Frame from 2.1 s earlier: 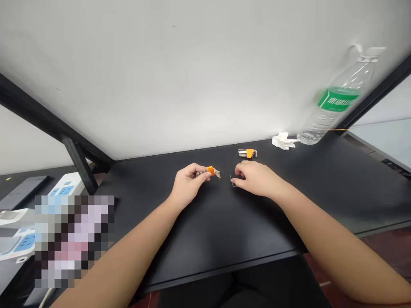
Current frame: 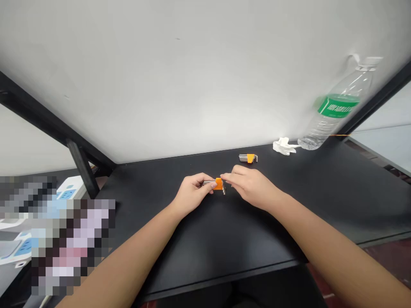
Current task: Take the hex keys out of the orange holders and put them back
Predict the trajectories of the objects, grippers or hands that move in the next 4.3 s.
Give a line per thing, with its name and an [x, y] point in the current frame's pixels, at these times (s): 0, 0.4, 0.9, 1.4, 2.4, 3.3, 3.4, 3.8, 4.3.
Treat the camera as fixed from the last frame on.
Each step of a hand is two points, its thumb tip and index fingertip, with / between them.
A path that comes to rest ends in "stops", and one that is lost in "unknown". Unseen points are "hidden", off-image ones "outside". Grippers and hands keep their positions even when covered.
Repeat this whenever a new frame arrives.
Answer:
orange holder with hex key set: [218, 184] [211, 176] [205, 179] [200, 175] stops
orange hex key holder: [250, 158] [250, 158] [250, 158] [233, 172] [215, 191] [213, 193] [214, 192] [207, 188] [209, 189]
long silver hex key: hidden hidden hidden hidden hidden [220, 189] [222, 188] [222, 180] [230, 176]
left hand: [217, 183]/[216, 186] [213, 178]/[210, 181] [203, 177]/[202, 176] [201, 178]/[203, 173] [220, 198]/[220, 192] [222, 202]/[211, 198] [221, 202]/[212, 197] [215, 196]/[205, 193] [218, 198]/[209, 192]
right hand: [233, 181]/[222, 179] [219, 193]/[207, 175] [252, 160]/[249, 148] [233, 178]/[229, 171] [218, 185]/[218, 185] [222, 190]/[220, 191] [222, 190]/[221, 190] [230, 179]/[231, 177] [238, 178]/[233, 175]

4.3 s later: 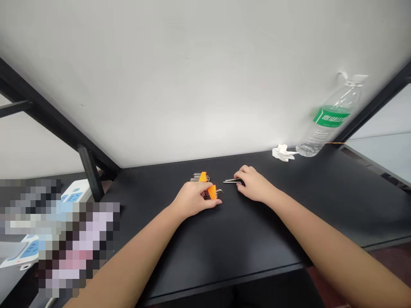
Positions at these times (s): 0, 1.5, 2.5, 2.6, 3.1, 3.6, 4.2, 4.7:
thin silver hex key: hidden hidden hidden hidden [222, 196] [232, 194] [232, 186] hidden
right hand: [239, 183]/[235, 180] [224, 200]/[221, 202] [240, 184]/[234, 182] [241, 183]/[234, 180] [228, 197]/[228, 200] [240, 187]/[239, 184] [232, 188]/[228, 186] [224, 196]/[222, 199]

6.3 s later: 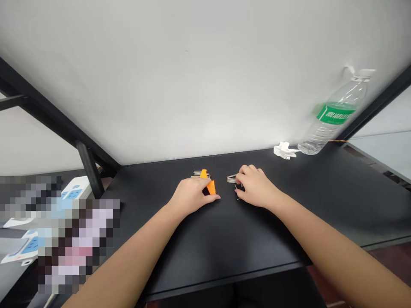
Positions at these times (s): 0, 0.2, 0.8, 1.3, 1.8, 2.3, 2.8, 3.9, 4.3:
tiny silver hex key: hidden hidden hidden [221, 194] [221, 193] [223, 191] [229, 187] hidden hidden
left hand: [219, 196]/[210, 187] [219, 196]/[209, 190] [219, 197]/[209, 191] [222, 196]/[209, 193] [222, 196]/[208, 195] [218, 196]/[214, 187] stops
right hand: [238, 189]/[240, 187] [236, 187]/[238, 193] [236, 179]/[235, 179] [223, 194]/[223, 197] [223, 197]/[223, 197] [231, 193]/[226, 191] [235, 189]/[233, 183] [251, 173]/[246, 174] [256, 176]/[254, 174]

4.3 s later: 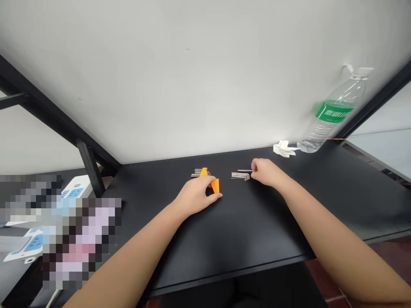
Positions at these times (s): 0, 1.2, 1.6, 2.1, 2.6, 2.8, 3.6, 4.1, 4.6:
large silver hex key: [245, 170] [219, 178] [220, 177] [215, 173] [217, 176] [216, 174] [218, 174] [218, 177] [221, 177]
long silver hex key: hidden hidden [242, 175] [223, 177] [224, 179] [224, 176] [225, 177] [224, 179] [223, 182]
left hand: [220, 194]/[215, 186] [225, 196]/[219, 187] [223, 195]/[219, 180] [221, 190]/[216, 177] [222, 193]/[218, 180] [221, 191]/[217, 178] [222, 192]/[218, 179] [222, 195]/[218, 181] [224, 196]/[220, 183]
right hand: [255, 174]/[253, 173] [243, 173]/[239, 171] [252, 179]/[251, 178] [233, 178]/[228, 181] [233, 178]/[226, 181] [235, 175]/[228, 178] [238, 175]/[229, 179] [237, 177]/[229, 180] [239, 180]/[236, 180]

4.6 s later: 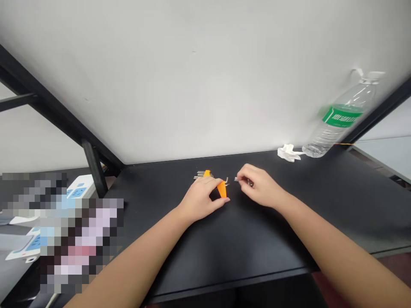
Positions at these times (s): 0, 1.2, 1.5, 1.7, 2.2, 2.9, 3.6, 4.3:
orange hex key holder: [222, 189] [215, 185] [216, 184] [216, 184] [215, 184] [217, 185] [223, 195] [218, 185]
medium silver hex key: hidden [242, 179] [249, 178] [253, 178] [230, 179] [228, 182] hidden hidden
left hand: [228, 199]/[224, 186] [222, 190]/[221, 180] [223, 193]/[220, 172] [222, 193]/[218, 170] [223, 192]/[218, 171] [224, 195]/[220, 173] [228, 205]/[229, 183] [223, 192]/[226, 187]
right hand: [244, 184]/[241, 183] [251, 179]/[256, 180] [258, 183]/[258, 183] [263, 185]/[264, 185] [243, 178]/[235, 181] [240, 181]/[232, 184] [233, 195]/[225, 198] [253, 181]/[250, 184]

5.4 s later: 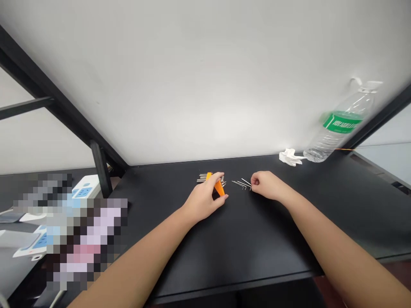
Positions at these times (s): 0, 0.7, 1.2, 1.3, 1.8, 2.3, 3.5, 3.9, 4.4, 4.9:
orange hex key holder: [219, 188] [220, 190] [222, 192] [221, 192] [220, 191] [226, 197] [220, 187] [222, 191] stops
thin silver hex key: [247, 181] [230, 189] [230, 192] [230, 191] [229, 191] [231, 195] hidden hidden hidden hidden
left hand: [225, 197]/[223, 175] [226, 198]/[224, 175] [227, 200]/[227, 179] [226, 200]/[226, 179] [226, 200]/[225, 178] [231, 209]/[231, 187] [227, 197]/[223, 177] [227, 201]/[228, 178] stops
right hand: [256, 188]/[255, 189] [240, 188]/[234, 193] [239, 193]/[230, 197] [241, 191]/[232, 195] [240, 192]/[232, 197] [235, 192]/[234, 197] [242, 192]/[241, 196] [240, 191]/[236, 196] [233, 192]/[231, 194] [243, 183]/[243, 186]

